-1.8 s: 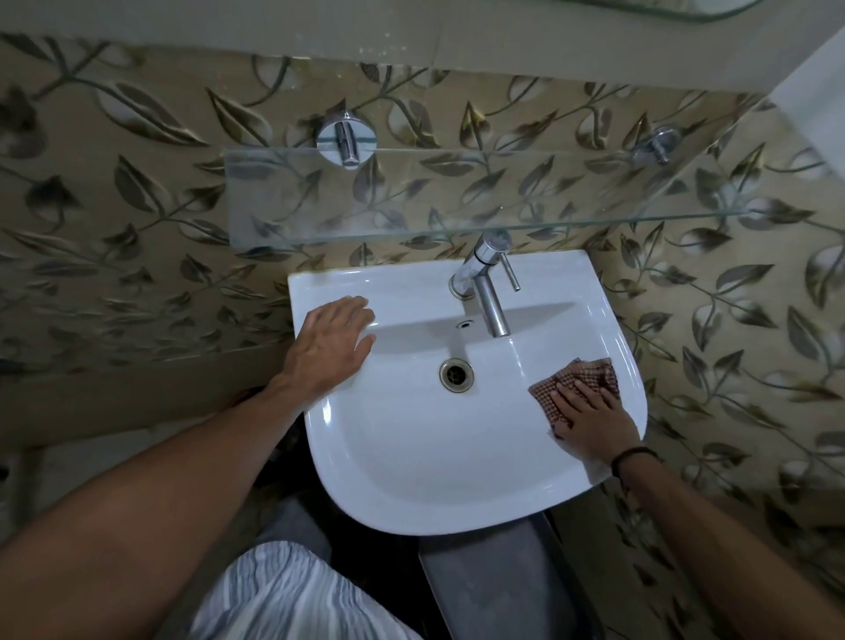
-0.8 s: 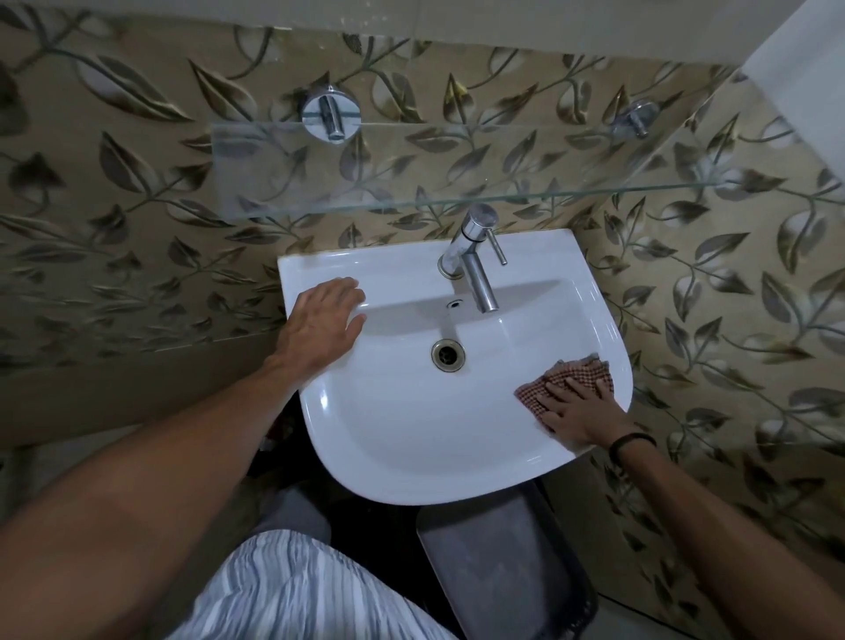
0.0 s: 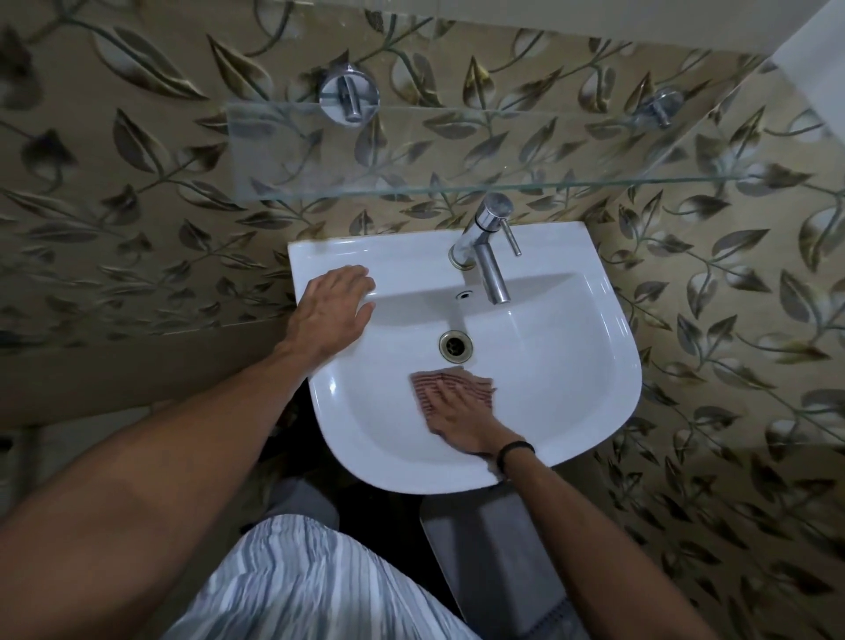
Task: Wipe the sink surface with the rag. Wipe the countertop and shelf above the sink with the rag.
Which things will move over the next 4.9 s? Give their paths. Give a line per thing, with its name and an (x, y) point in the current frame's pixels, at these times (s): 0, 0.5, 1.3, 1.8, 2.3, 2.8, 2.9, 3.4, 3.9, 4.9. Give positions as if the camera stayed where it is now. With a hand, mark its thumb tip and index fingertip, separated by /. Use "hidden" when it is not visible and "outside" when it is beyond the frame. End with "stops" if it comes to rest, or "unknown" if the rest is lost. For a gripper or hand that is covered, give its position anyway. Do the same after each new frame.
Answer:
red and white checkered rag: (452, 391) (410, 419) (443, 427) (515, 393) (442, 341) (466, 371) (463, 389) (459, 382) (652, 164) (544, 141)
left hand: (368, 304)/(369, 288) (369, 303)/(372, 288) (368, 303)/(369, 288) (367, 304)/(368, 287) (370, 306)/(369, 289) (370, 305)/(370, 289) (371, 305)/(369, 289) (372, 303)/(372, 291) (406, 310)/(418, 292) (466, 128)/(484, 85)
right hand: (445, 435)/(448, 444) (397, 442)/(392, 423) (409, 449)/(405, 450) (481, 413)/(492, 400) (420, 370)/(423, 347) (463, 386)/(458, 390) (464, 373)/(468, 391) (479, 359)/(452, 366) (614, 191)/(631, 180) (495, 150)/(489, 123)

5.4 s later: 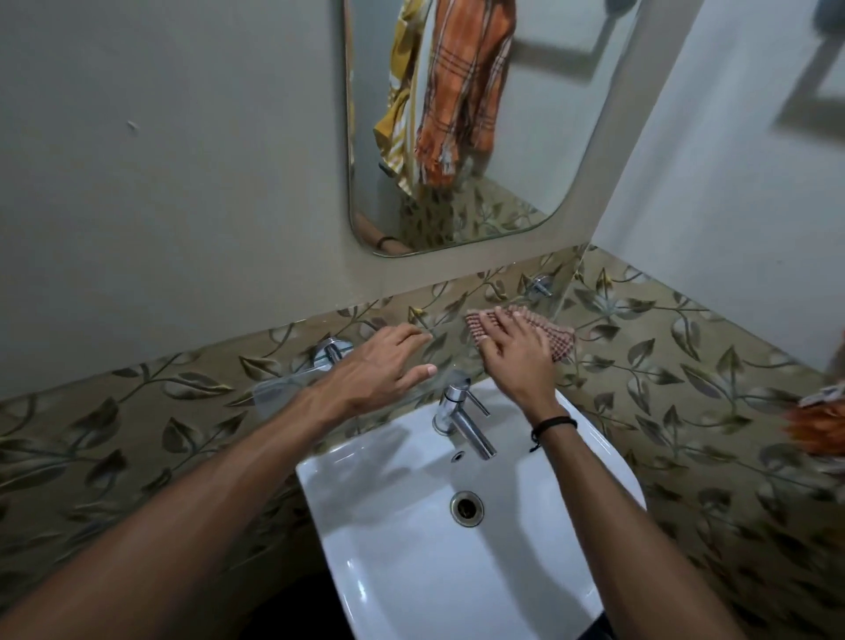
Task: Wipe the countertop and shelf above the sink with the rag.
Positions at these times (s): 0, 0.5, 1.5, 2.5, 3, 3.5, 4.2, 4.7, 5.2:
red and white checkered rag: (520, 331) (531, 320) (540, 321) (588, 303) (577, 308) (588, 302) (564, 314) (567, 307) (545, 302)
left hand: (434, 363)/(430, 329) (441, 367)/(436, 328) (480, 357)/(478, 326) (504, 352)/(505, 322) stops
right hand: (487, 335)/(485, 315) (499, 318)/(499, 300) (512, 320)/(511, 302) (558, 292)/(563, 278) (542, 299)/(545, 282) (575, 297)/(570, 282) (547, 312)/(540, 296) (544, 305)/(541, 296) (543, 300)/(543, 306)

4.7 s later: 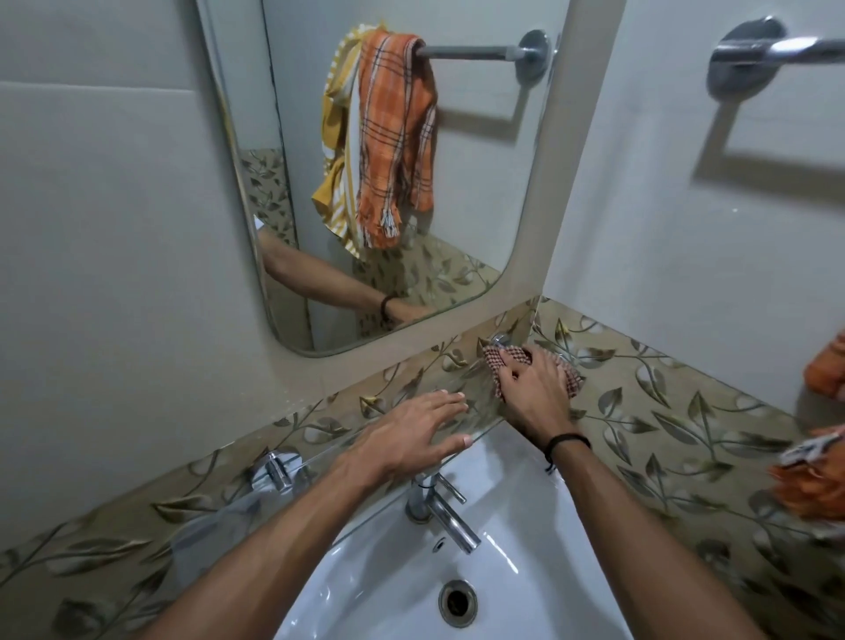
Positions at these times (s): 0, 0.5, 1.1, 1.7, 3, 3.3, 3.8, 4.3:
red and white checkered rag: (531, 368) (508, 365) (529, 371) (556, 365) (545, 370) (523, 374) (512, 385) (491, 406)
right hand: (507, 369)/(503, 358) (506, 364)/(506, 369) (513, 374)/(514, 354) (541, 359)/(558, 339) (546, 349)/(535, 348) (572, 376)/(535, 363) (556, 378)/(521, 368) (530, 401)/(489, 390)

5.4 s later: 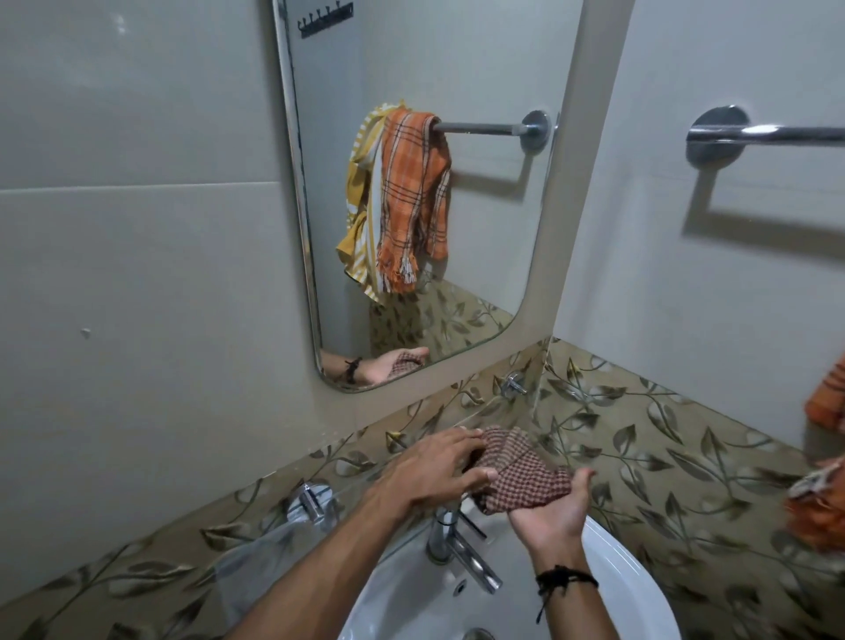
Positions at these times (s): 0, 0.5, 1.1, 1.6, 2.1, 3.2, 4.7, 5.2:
red and white checkered rag: (519, 472) (486, 473) (440, 485) (429, 508) (502, 476) (459, 469) (417, 491) (470, 474)
left hand: (493, 469)/(485, 435) (488, 451)/(480, 432) (404, 502)/(403, 466) (399, 507)/(390, 473) (387, 498)/(387, 471) (327, 544)/(327, 511) (276, 546)/(303, 516) (272, 538)/(301, 514)
right hand: (581, 461)/(516, 455) (521, 435)/(465, 438) (503, 472)/(440, 463) (495, 476)/(422, 472) (534, 422)/(500, 438) (403, 486)/(403, 448) (359, 515)/(356, 470) (449, 476)/(435, 485)

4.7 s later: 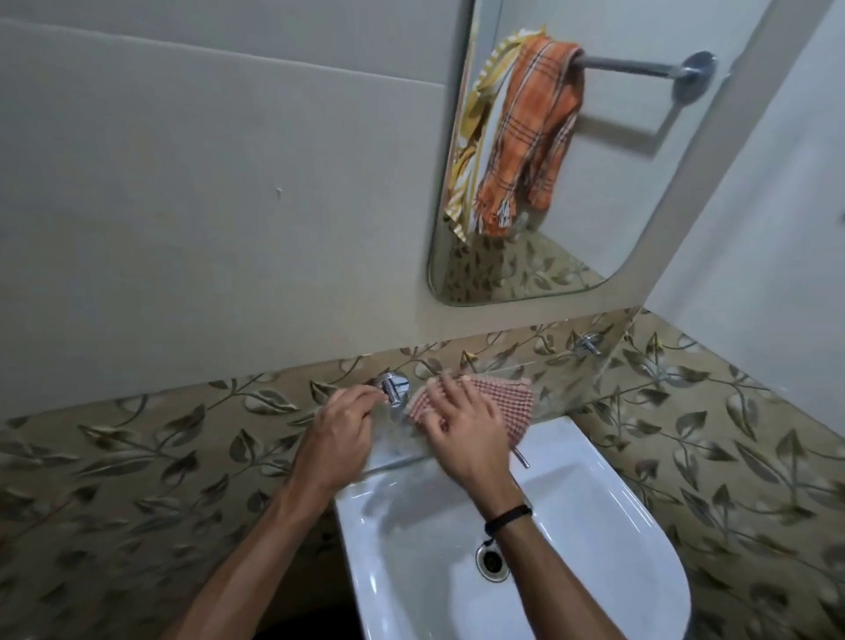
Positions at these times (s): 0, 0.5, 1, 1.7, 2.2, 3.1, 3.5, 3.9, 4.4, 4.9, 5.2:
red and white checkered rag: (482, 404) (533, 403) (478, 468) (471, 432) (450, 422) (440, 478) (511, 427) (467, 406) (481, 394) (497, 358) (491, 352)
left hand: (362, 410)/(383, 396) (359, 404)/(383, 394) (354, 405)/(376, 401) (348, 404)/(377, 399) (346, 402)/(375, 387) (367, 401)/(384, 399) (392, 424)/(398, 400) (403, 416)/(397, 375) (478, 418)/(450, 365) (473, 328)/(482, 296) (469, 308)/(476, 291)
right hand: (430, 408)/(431, 374) (513, 399)/(497, 405) (513, 465)/(499, 441) (489, 413)/(476, 419) (500, 430)/(462, 404) (499, 438)/(451, 433) (551, 373)/(510, 385) (458, 362)/(465, 385) (496, 353)/(489, 316) (519, 283)/(531, 255) (530, 279)/(538, 270)

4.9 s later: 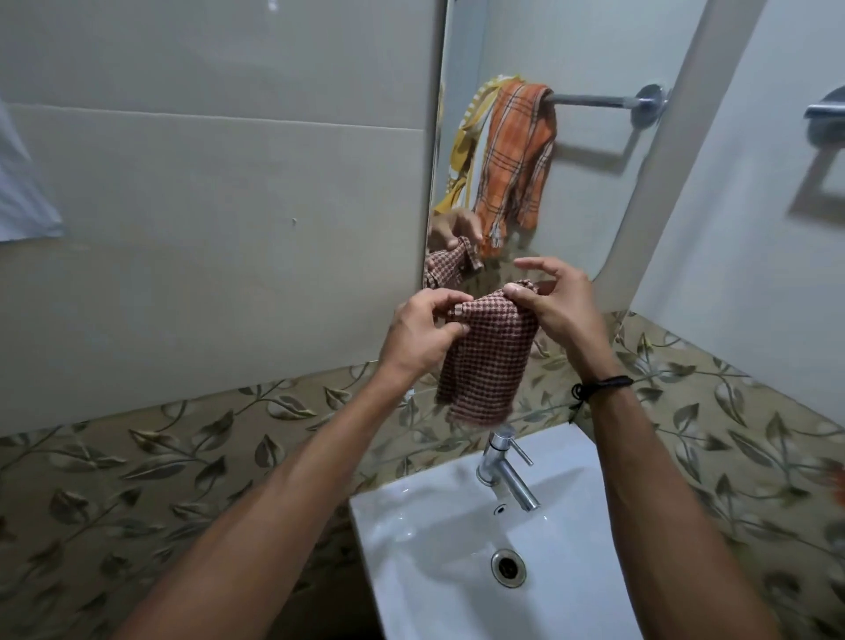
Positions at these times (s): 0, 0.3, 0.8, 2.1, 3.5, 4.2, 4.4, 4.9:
red and white checkered rag: (487, 354) (482, 349) (422, 404) (439, 401) (363, 423) (357, 448) (362, 439) (370, 440)
left hand: (465, 328)/(470, 300) (460, 311)/(465, 296) (361, 418)/(392, 418) (444, 401)/(442, 382) (376, 427)/(354, 390) (336, 442)/(358, 421) (353, 428)/(372, 412) (361, 427)/(383, 417)
right hand: (502, 286)/(510, 262) (511, 283)/(518, 275) (428, 415)/(431, 412) (450, 381)/(451, 379) (446, 381)/(444, 391) (443, 384)/(442, 393) stops

